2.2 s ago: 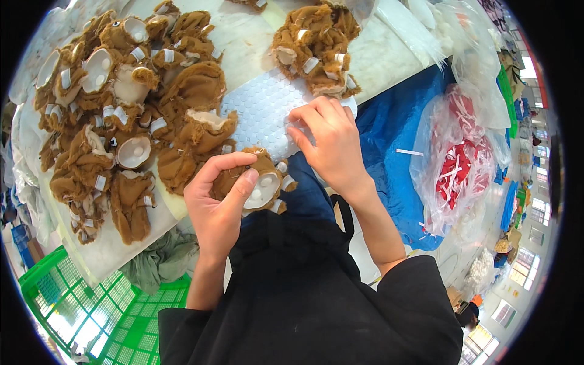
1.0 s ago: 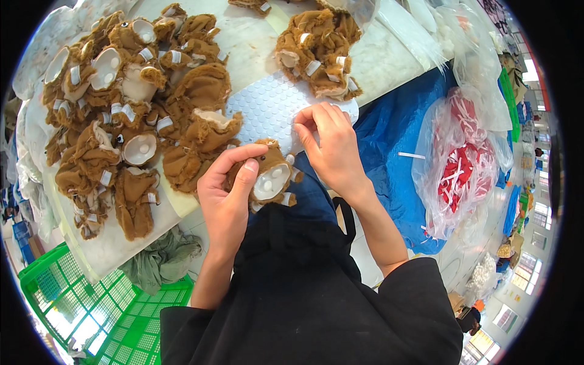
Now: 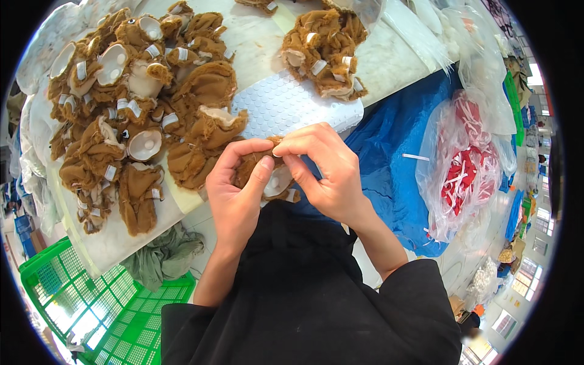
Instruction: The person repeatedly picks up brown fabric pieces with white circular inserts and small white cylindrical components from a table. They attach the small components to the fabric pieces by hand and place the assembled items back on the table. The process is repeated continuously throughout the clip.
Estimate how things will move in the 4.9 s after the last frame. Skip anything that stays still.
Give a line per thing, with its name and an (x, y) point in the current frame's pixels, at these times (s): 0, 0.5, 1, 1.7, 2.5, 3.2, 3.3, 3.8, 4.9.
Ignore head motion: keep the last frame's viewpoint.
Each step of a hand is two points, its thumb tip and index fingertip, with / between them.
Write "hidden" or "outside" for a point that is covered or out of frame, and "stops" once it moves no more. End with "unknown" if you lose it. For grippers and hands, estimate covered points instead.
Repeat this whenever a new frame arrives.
brown plush fabric piece with white round insert: (270, 175) (269, 177) (270, 178) (267, 179) (145, 153) (127, 155) (129, 153) (131, 160) (129, 160)
brown plush fabric piece with white round insert: (336, 80) (336, 80) (336, 80) (336, 80) (336, 80) (336, 80) (336, 80) (340, 80) (295, 148)
small white plastic toy eye: (276, 153) (274, 159) (275, 162) (274, 165) (115, 140) (104, 149) stops
left hand: (269, 160)/(267, 147) (270, 160)/(267, 147) (269, 159)/(264, 146) (265, 158)/(262, 144) (95, 147)/(87, 134) (185, 150)/(157, 120) (192, 148)/(161, 119) (198, 166)/(194, 139) (280, 152)/(281, 120)
right hand: (287, 156)/(283, 150) (282, 165)/(282, 155) (282, 167)/(283, 159) (280, 167)/(277, 155) (357, 129)/(344, 134) (331, 139)/(326, 138) (359, 128)/(352, 128) (332, 80)/(350, 65) (283, 200)/(282, 197)

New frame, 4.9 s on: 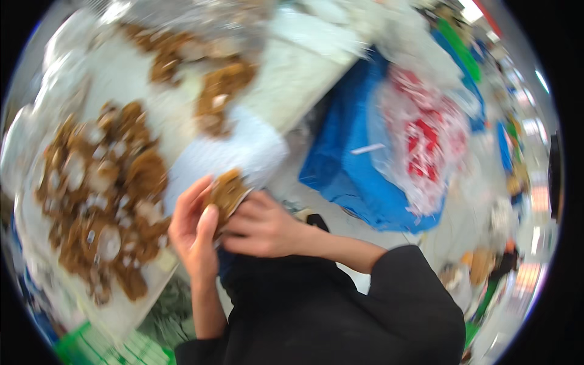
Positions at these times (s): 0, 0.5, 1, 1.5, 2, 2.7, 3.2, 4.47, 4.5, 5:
brown plush fabric piece with white round insert: (226, 196) (244, 219) (249, 232) (212, 228) (212, 219) (215, 210) (214, 210) (217, 210) (218, 209) (216, 215)
small white plastic toy eye: hidden hidden hidden hidden hidden (219, 180) (213, 193) hidden hidden hidden
left hand: (213, 205)/(205, 180) (207, 190)/(217, 183) (251, 226)/(247, 220) (200, 217)/(193, 203) (195, 217)/(191, 201) (207, 203)/(199, 192) (209, 202)/(202, 192) (188, 204)/(193, 198) (193, 201)/(198, 198) (203, 209)/(207, 193)
right hand: (237, 241)/(234, 239) (259, 230)/(274, 195) (250, 230)/(249, 198) (226, 175)/(228, 168) (227, 174)/(228, 168) (225, 184)/(220, 172) (222, 195)/(214, 188) (221, 207)/(212, 176) (221, 207)/(213, 177) (224, 214)/(214, 181)

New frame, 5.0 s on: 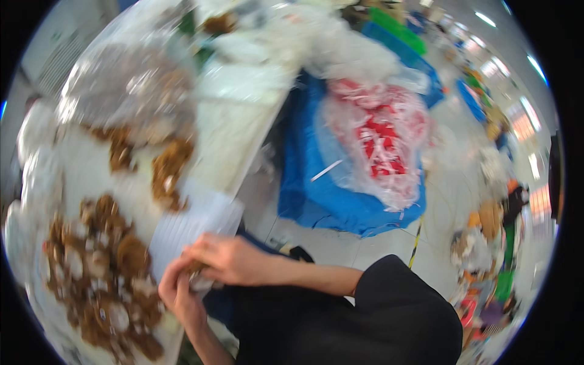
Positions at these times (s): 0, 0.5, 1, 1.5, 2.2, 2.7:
brown plush fabric piece with white round insert: (197, 276) (190, 291) (192, 286) stops
small white plastic toy eye: hidden hidden hidden hidden (189, 253) (185, 265)
left hand: (186, 273)/(186, 258) (175, 287)/(164, 274) (177, 279)/(176, 273) (174, 277)/(176, 268) (178, 277)/(176, 267) (184, 275)/(177, 265)
right hand: (203, 274)/(186, 249) (200, 242)/(196, 235) (193, 236)/(194, 231) (193, 236)/(193, 232) (192, 254)/(189, 248) (191, 264)/(184, 262)

